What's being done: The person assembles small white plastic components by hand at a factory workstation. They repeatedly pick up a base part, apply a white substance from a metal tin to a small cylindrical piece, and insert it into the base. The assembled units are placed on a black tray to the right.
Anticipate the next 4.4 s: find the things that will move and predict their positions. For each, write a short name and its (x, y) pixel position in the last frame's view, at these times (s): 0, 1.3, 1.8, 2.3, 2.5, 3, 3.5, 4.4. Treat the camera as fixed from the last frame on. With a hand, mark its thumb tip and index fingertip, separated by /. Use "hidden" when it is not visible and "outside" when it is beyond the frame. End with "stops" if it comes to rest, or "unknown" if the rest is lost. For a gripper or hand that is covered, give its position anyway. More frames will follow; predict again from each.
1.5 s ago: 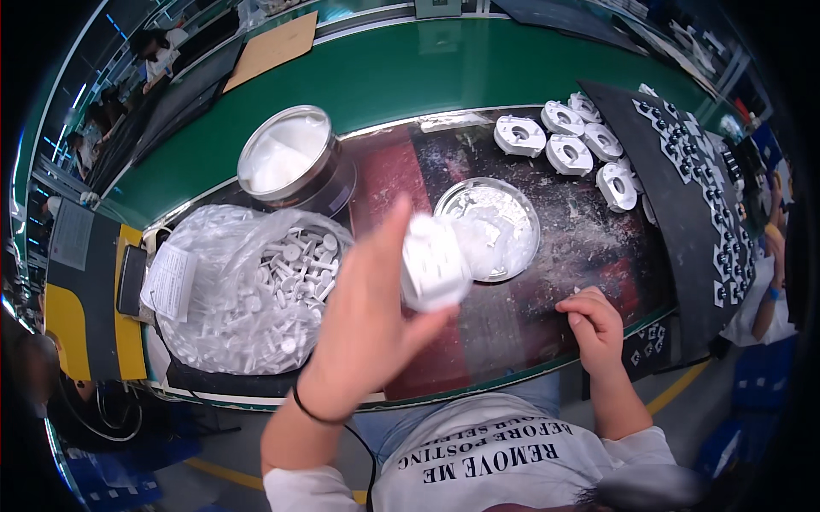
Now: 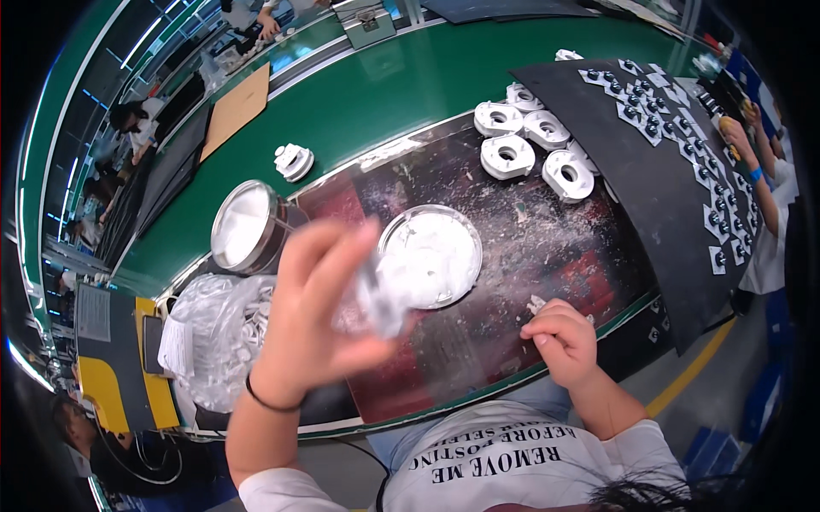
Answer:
white plastic base with hole: (378, 297) (399, 357) (396, 365) (396, 365) (395, 365) (402, 366) stops
square plate with black lens: (717, 260) (718, 251) (434, 398) (410, 414) (396, 375) (396, 366) (398, 365) (404, 362)
left hand: (394, 317)/(378, 227) (399, 407)/(391, 387) (426, 404)/(453, 400) (421, 421)/(409, 386) (432, 393)/(365, 343) (436, 387)/(376, 338) (434, 387)/(372, 338) (298, 315)/(290, 309)
right hand: (535, 335)/(526, 331) (710, 270)/(725, 265) (460, 412)/(455, 366) (446, 433)/(417, 401) (430, 382)/(402, 362) (432, 379)/(407, 362) (428, 383)/(412, 365) (512, 359)/(506, 339)

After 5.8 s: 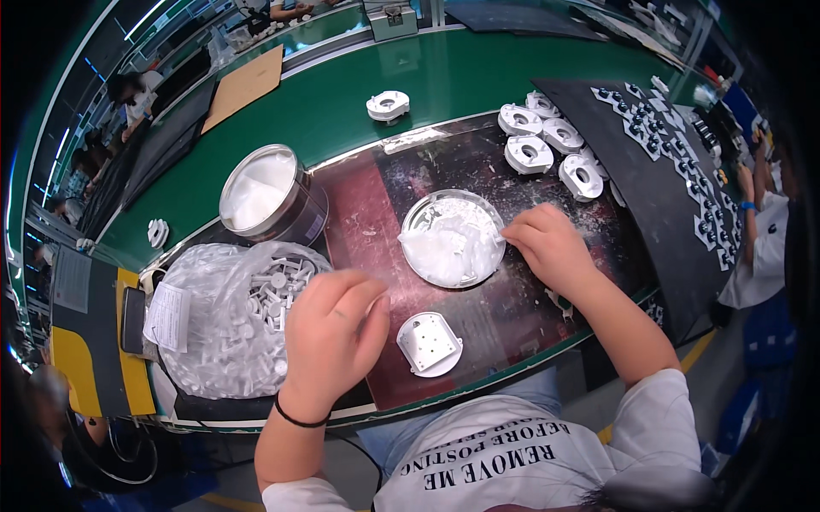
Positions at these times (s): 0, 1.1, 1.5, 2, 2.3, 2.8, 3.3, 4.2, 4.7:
white plastic base with hole: (429, 344) (429, 344) (429, 344) (427, 346) (429, 346) (427, 346) (425, 347) (358, 98) (355, 113)
white plastic base with hole: (387, 105) (381, 115) (414, 151) stops
square plate with black lens: (429, 342) (429, 342) (429, 342) (426, 345) (427, 345) (425, 345) (424, 346) (356, 94) (352, 109)
white plastic pin with round head: (501, 237) (535, 214) (531, 265) (424, 318) (419, 316) (419, 317) (417, 321) (340, 89) (336, 107)
left hand: (379, 303)/(378, 289) (373, 130)/(378, 119) (406, 200)/(412, 164) (450, 383)/(385, 306) (451, 375)/(389, 304) (454, 375)/(396, 306) (454, 375)/(396, 305) (372, 110)/(320, 82) (372, 117)/(324, 91)
right hand: (516, 241)/(510, 234) (536, 230)/(518, 227) (521, 285)/(508, 270) (434, 329)/(425, 312) (433, 324)/(423, 309) (434, 324)/(428, 312) (442, 326)/(428, 309) (557, 324)/(554, 315) (559, 330)/(555, 323)

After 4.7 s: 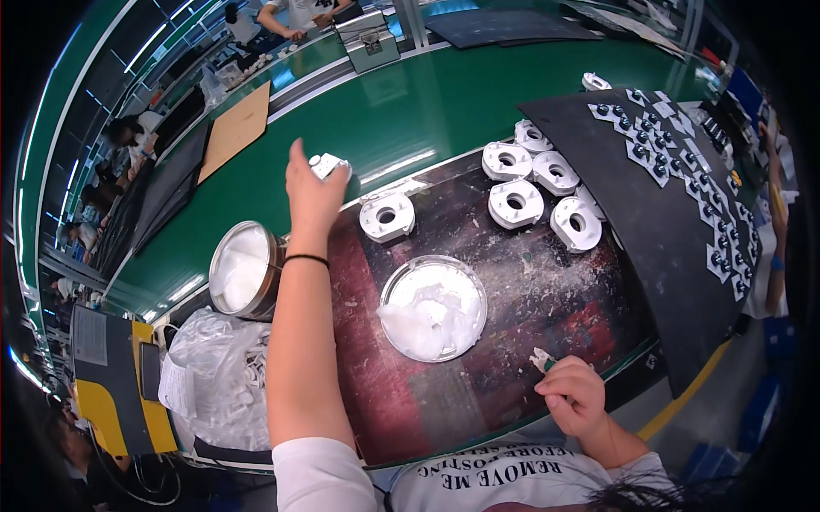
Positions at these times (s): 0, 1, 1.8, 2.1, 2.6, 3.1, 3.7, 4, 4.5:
white plastic base with hole: (331, 170) (154, 304) stops
white plastic base with hole: (387, 216) (362, 391) (409, 405) (401, 407) (407, 408) (400, 414) stops
square plate with black lens: (328, 165) (151, 303) stops
square plate with black lens: hidden (722, 311) (722, 311) (722, 311) (722, 306) (463, 459) (398, 426) (395, 418) (403, 411)
white plastic pin with round head: (315, 160) (262, 204) hidden hidden hidden hidden hidden hidden hidden
left hand: (351, 170)/(300, 146) (338, 384)/(378, 366) (400, 405)/(411, 368) (392, 413)/(389, 363) (406, 433)/(408, 390) (449, 471)/(453, 469) (437, 437)/(376, 417) (435, 424)/(378, 406) (436, 429)/(375, 405)
right hand: (545, 394)/(540, 389) (549, 384)/(545, 379) (604, 407)/(603, 403) (716, 331)/(736, 312) (714, 319)/(738, 289) (480, 475)/(476, 434) (417, 443)/(381, 414) (419, 432)/(379, 411) (425, 433)/(400, 411)

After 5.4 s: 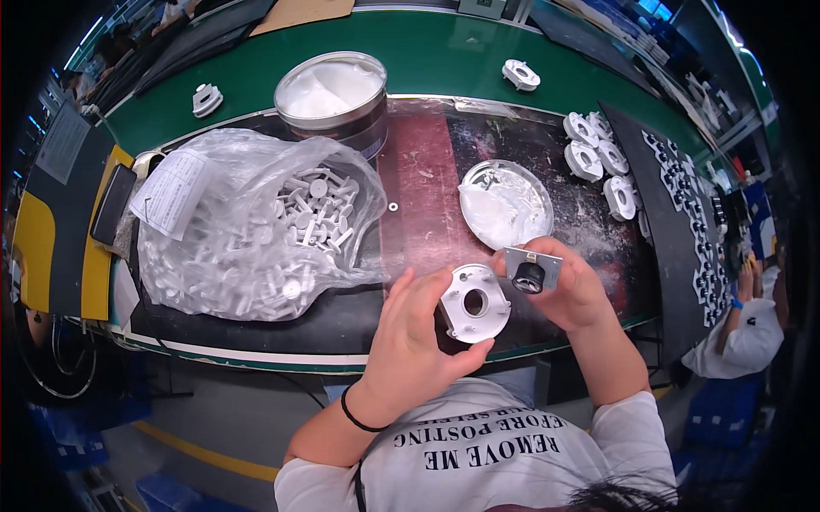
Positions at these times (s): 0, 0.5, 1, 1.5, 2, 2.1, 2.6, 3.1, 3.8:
white plastic base with hole: (474, 302) (469, 305) (467, 306) (467, 306) (467, 306) (468, 306) (458, 303) stops
white plastic base with hole: (520, 74) (520, 74) (520, 74) (520, 74) (520, 74) (520, 74) (416, 58) (483, 91) (550, 130)
square plate with black lens: (532, 270) (473, 304) (473, 304) (473, 306) (472, 306) (473, 305) (459, 300) stops
left hand: (482, 341)/(451, 276) (469, 338)/(443, 269) (474, 345)/(447, 273) (473, 344)/(447, 274) (470, 344)/(449, 273) (470, 345)/(451, 276) (467, 353)/(432, 265) (352, 267)/(352, 238) (439, 267)/(439, 254)
right hand: (565, 280)/(514, 258) (484, 333)/(478, 303) (487, 331)/(481, 306) (485, 334)/(482, 309) (484, 337)/(478, 311) (484, 339)/(476, 308) (415, 78)/(431, 61) (487, 118)/(489, 94) (532, 231)/(523, 206)

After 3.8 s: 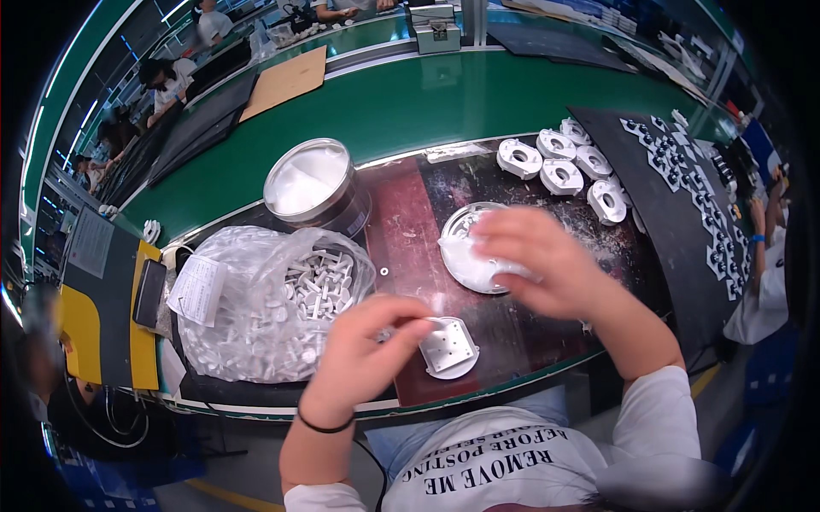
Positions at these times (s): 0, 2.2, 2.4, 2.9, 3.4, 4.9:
white plastic pin with round head: (433, 323) (536, 257) (536, 257) (532, 294) (457, 316) (450, 331)
right hand: (500, 272)/(482, 254) (548, 265)/(545, 258) (547, 262)/(546, 254) (528, 307)/(518, 297) (452, 329)/(447, 316) (486, 315)/(466, 311)

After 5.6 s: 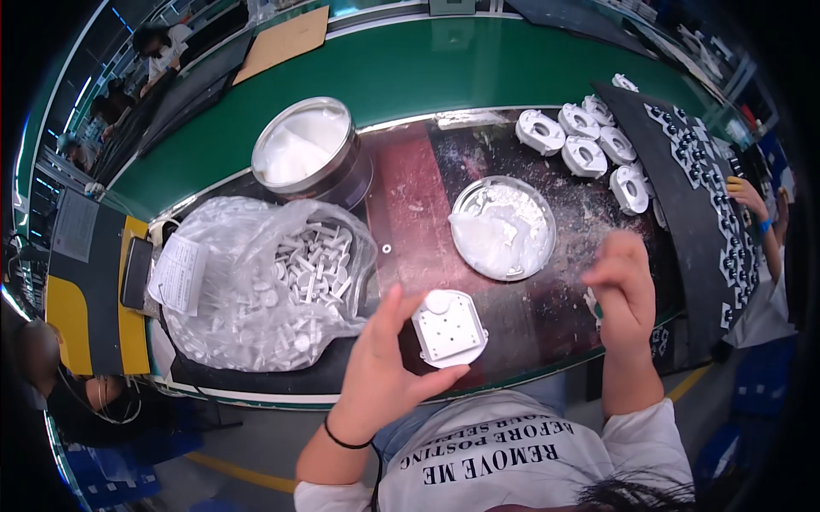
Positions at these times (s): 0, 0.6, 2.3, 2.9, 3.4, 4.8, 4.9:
white plastic base with hole: (450, 329) (423, 90) stops
white plastic base with hole: (539, 132) (539, 132) (426, 337) (455, 340) stops
square plate with black lens: (450, 328) (423, 86) stops
square plate with black lens: (726, 315) (726, 315) (726, 315) (728, 311) (487, 384) (458, 341) (459, 339)
white plastic pin with round head: (437, 302) (399, 83) (365, 87) hidden hidden hidden hidden
left hand: (460, 366)/(396, 274) (441, 96)/(390, 63) (424, 359)/(389, 325) (456, 367)/(397, 309) (474, 403)/(475, 406) (472, 371)/(433, 321) (472, 372)/(434, 317)
right hand: (592, 290)/(579, 283) (574, 334)/(567, 331) (724, 343)/(738, 334) (719, 320)/(742, 307) (500, 416)/(490, 343) (490, 356)/(464, 337) (491, 355)/(467, 336)

